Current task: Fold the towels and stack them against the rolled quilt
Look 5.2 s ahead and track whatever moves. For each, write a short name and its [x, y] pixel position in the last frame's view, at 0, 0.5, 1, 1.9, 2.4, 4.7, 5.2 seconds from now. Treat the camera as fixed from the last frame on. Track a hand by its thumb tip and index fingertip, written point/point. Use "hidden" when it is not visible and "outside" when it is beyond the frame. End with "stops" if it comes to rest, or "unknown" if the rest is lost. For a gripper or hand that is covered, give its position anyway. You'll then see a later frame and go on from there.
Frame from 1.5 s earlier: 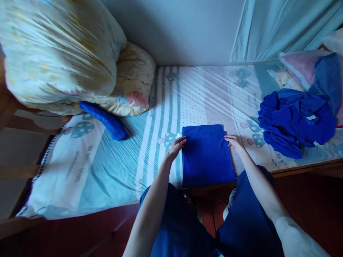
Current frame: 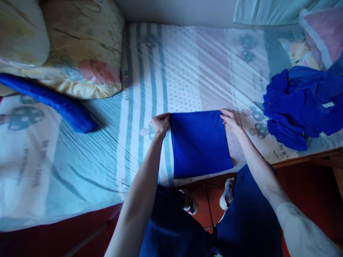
blue towel: [200, 143] [201, 142] [202, 143] [200, 143] [199, 142] [204, 157] [202, 152]
left hand: [169, 116]/[169, 113] [180, 166]/[179, 161] [174, 178]/[173, 175] [192, 135]/[187, 123] [193, 138]/[188, 126] [174, 180]/[172, 181] [178, 177]/[177, 170]
right hand: [219, 115]/[218, 109] [218, 121]/[216, 114] [215, 121]/[214, 111] [211, 152]/[214, 139] [210, 142]/[214, 130] [234, 169]/[232, 168] [230, 169]/[229, 166]

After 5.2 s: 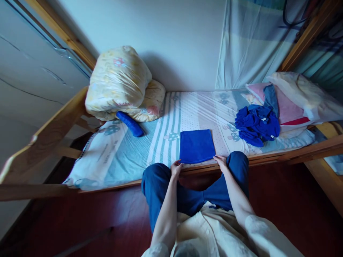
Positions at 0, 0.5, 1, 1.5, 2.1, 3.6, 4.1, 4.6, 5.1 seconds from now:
left hand: [181, 163]/[181, 160] [180, 158]/[180, 158] [178, 163]/[179, 162] [178, 163]/[179, 163] [178, 163]/[179, 164] [182, 168]/[188, 161] [181, 170]/[187, 163] [180, 161]/[180, 159] [179, 161]/[179, 162]

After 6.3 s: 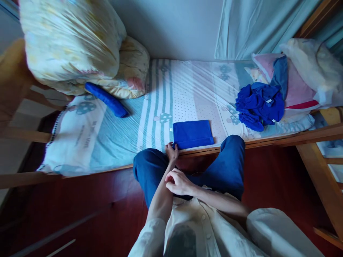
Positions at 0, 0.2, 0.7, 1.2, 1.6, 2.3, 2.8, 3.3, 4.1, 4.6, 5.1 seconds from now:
left hand: [175, 143]/[172, 140] [175, 144]/[172, 139] [175, 143]/[173, 141] [183, 149]/[184, 142] [178, 148]/[184, 141] [176, 147]/[178, 142] [174, 142]/[174, 143] unknown
right hand: [169, 180]/[166, 180] [170, 173]/[166, 173] [169, 184]/[168, 187] [213, 145]/[207, 140] [213, 141]/[207, 138] [212, 140]/[209, 137] [210, 136]/[210, 137] [209, 137]/[210, 138] [210, 139]/[207, 136] [210, 140]/[204, 135] [211, 146]/[206, 141]

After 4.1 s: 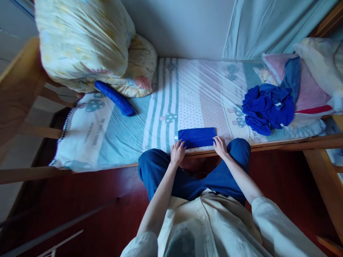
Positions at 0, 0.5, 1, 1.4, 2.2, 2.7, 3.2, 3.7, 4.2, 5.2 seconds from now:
blue towel: [197, 138] [197, 137] [198, 143] [198, 142] [197, 140] [197, 139] [197, 139] [195, 135] [157, 113] [122, 90]
left hand: [184, 146]/[184, 141] [182, 147]/[184, 140] [180, 153]/[185, 146] [180, 153]/[184, 145] [178, 139]/[177, 140] [179, 140]/[177, 138] [185, 139]/[180, 139] [185, 134]/[183, 130] [145, 107]/[138, 97] [139, 107]/[132, 106]

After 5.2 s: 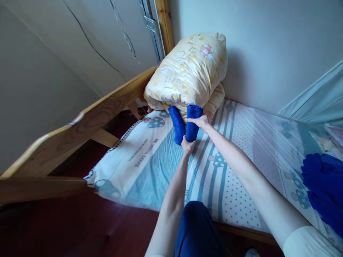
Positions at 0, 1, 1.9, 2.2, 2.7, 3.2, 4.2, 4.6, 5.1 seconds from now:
blue towel: hidden hidden [342, 206] [342, 206] [342, 205] outside hidden hidden hidden
left hand: [195, 140]/[189, 135] [195, 137]/[186, 129] [237, 221]/[244, 211] [234, 214]/[242, 206] [230, 212]/[240, 204] [239, 220]/[244, 210] outside unknown
right hand: [185, 119]/[191, 116] [183, 116]/[189, 114] [295, 214]/[297, 210] [330, 226]/[327, 215] [318, 204]/[319, 200] outside unknown

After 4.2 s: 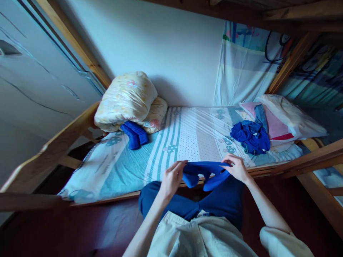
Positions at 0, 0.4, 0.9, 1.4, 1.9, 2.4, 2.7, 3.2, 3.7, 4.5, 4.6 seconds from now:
blue towel: [205, 172] [190, 174] [190, 179] [196, 183] [189, 179] [185, 181] [183, 192] [187, 175] [183, 138] [187, 155] [187, 155]
left hand: [183, 165]/[190, 162] [153, 173]/[166, 162] [133, 176]/[145, 170] [134, 182]/[141, 181] [123, 183]/[128, 178] [97, 195]/[114, 185] unknown
right hand: [219, 163]/[222, 164] [229, 169]/[227, 170] [236, 177]/[247, 180] [255, 173]/[255, 177] [261, 166]/[258, 167] [264, 167]/[260, 169] [267, 175]/[265, 176] [239, 149]/[240, 150] [234, 137]/[230, 137] [225, 163]/[222, 163] [225, 163]/[222, 163]

